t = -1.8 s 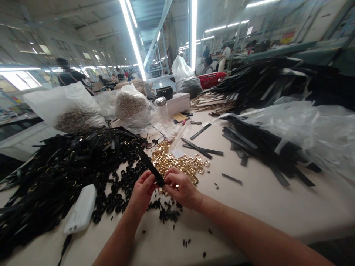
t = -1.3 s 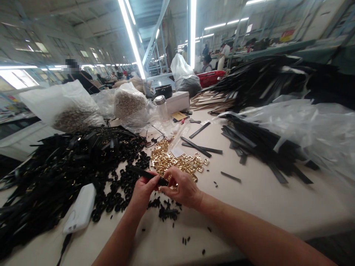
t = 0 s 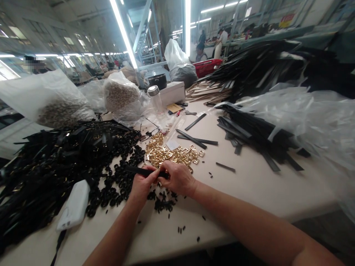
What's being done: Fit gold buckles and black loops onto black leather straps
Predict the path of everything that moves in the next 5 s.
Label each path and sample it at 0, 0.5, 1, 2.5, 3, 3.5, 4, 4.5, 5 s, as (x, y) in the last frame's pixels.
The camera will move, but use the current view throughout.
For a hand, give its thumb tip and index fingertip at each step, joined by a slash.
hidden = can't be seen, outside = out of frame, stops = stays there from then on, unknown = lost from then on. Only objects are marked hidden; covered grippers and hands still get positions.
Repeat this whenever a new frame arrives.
black leather strap: (147, 173) (143, 173) (142, 167) (144, 167) (144, 164) (145, 165) (147, 166) (145, 173) (144, 173)
left hand: (160, 171)/(158, 174) (156, 171)/(154, 173) (151, 168)/(153, 166) (157, 171)/(157, 166) (157, 172)/(156, 166) (150, 169)/(152, 166) (156, 171)/(155, 168) (154, 171)/(157, 172) (152, 170)/(156, 170)
right hand: (160, 177)/(162, 173) (161, 178)/(163, 174) (157, 173)/(159, 173) (162, 173)/(165, 175) (157, 171)/(162, 172) (160, 174)/(162, 180) (161, 175)/(164, 180) (159, 178)/(160, 187) (162, 176)/(163, 181)

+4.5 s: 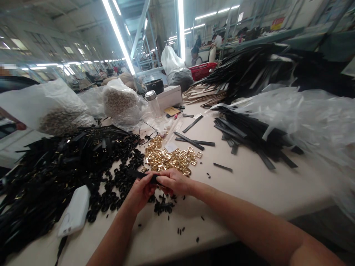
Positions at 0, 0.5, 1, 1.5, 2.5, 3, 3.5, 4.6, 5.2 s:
black leather strap: (144, 176) (143, 176) (141, 173) (140, 171) (141, 169) (104, 174) hidden hidden hidden
black leather strap: (196, 142) (196, 142) (196, 142) (196, 142) (196, 142) (196, 142) (196, 142) (177, 140) (153, 167)
left hand: (153, 173)/(156, 175) (150, 173)/(155, 172) (155, 175)/(157, 170) (154, 173)/(156, 169) (154, 173)/(157, 173) (104, 172)/(110, 171) outside (136, 168)/(136, 161) (130, 168)/(133, 164)
right hand: (157, 180)/(159, 189) (160, 178)/(162, 183) (160, 175)/(155, 179) (160, 176)/(159, 182) (155, 175)/(158, 180) (171, 157)/(172, 155) unknown

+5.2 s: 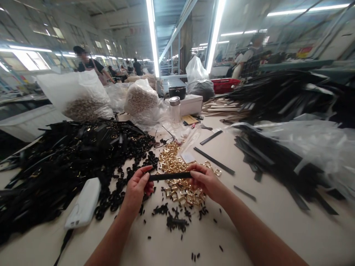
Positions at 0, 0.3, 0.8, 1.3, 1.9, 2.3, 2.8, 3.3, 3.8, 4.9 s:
black leather strap: (170, 176) (177, 172) (182, 175) (190, 199) (188, 189) (188, 191) (189, 192) (187, 189) (188, 193) (195, 186)
left hand: (150, 173)/(151, 168) (154, 177)/(155, 168) (165, 185)/(165, 171) (168, 184)/(166, 185) (169, 185)/(167, 178) (170, 187)/(169, 179) (173, 190)/(177, 189) (168, 185)/(167, 191) (170, 188)/(169, 195) (149, 181)/(151, 179)
right hand: (190, 173)/(188, 173) (194, 166)/(191, 165) (193, 165)/(190, 166) (178, 196)/(179, 201) (176, 191)/(176, 187) (177, 192)/(179, 192) (177, 190)/(180, 192) (179, 191)/(179, 189) (177, 193)/(177, 192) (180, 184)/(181, 185)

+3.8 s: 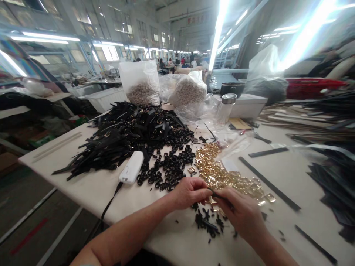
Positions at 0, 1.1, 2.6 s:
black leather strap: (229, 203) (238, 200) (230, 201)
left hand: (211, 189)/(206, 195) (189, 173)/(190, 172) (215, 192)/(211, 189)
right hand: (216, 197)/(215, 196) (221, 190)/(221, 192) (209, 191)/(211, 175)

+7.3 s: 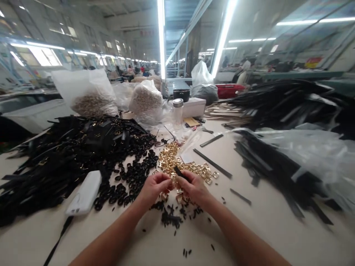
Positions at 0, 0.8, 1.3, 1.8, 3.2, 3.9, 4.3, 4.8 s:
black leather strap: (186, 180) (188, 208) (197, 201) (193, 200) (180, 188) (176, 186) (182, 185) (178, 191)
left hand: (174, 181)/(171, 183) (167, 178)/(167, 175) (173, 184)/(173, 179) (173, 186)/(172, 183) (171, 183)/(169, 183) (174, 184)/(171, 184) (167, 178)/(171, 182) (174, 190)/(172, 187)
right hand: (176, 177)/(177, 182) (176, 182)/(174, 192) (177, 183)/(178, 192) (176, 191)/(175, 198) (180, 192)/(177, 199) (175, 188)/(175, 194) (178, 184)/(181, 192) (176, 193)/(177, 198)

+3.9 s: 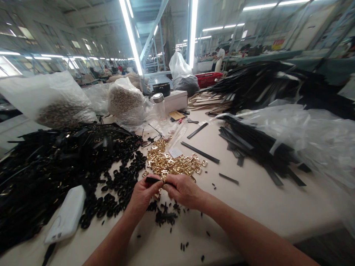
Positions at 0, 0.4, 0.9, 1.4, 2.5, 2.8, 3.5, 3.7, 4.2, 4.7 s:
black leather strap: (165, 183) (171, 181) (167, 188) (161, 195) (166, 156) (159, 161) (156, 164) stops
small black loop: hidden hidden hidden hidden hidden hidden (141, 184) (142, 179) (144, 180) (130, 203)
left hand: (163, 182)/(160, 182) (152, 177)/(159, 180) (163, 189)/(161, 185) (165, 190)/(163, 189) (164, 185)/(165, 185) (132, 176)/(131, 179) (142, 187)/(141, 190) (142, 182)/(142, 183) (141, 183)/(140, 185) (127, 200)/(127, 199)
right hand: (164, 186)/(165, 192) (167, 181)/(171, 188) (165, 191)/(168, 196) (165, 183)/(174, 184) (163, 176)/(161, 177) (163, 176)/(164, 180) (162, 180)/(166, 184) stops

